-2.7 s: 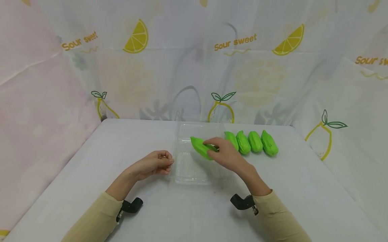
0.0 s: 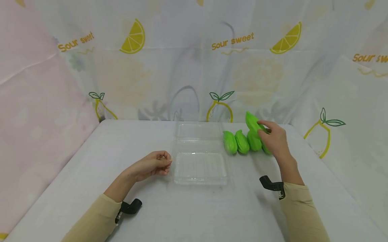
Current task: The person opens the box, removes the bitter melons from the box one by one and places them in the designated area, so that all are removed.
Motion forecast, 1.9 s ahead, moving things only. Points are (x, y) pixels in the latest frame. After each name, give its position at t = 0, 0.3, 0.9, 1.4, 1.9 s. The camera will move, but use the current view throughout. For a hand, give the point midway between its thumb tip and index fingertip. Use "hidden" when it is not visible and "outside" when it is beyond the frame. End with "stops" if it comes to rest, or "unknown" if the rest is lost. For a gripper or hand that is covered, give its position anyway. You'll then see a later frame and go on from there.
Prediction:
green bitter melon: (255, 126) (261, 126) (273, 129) (279, 136) (280, 142)
right hand: (257, 126) (264, 126) (275, 131) (281, 137) (281, 142)

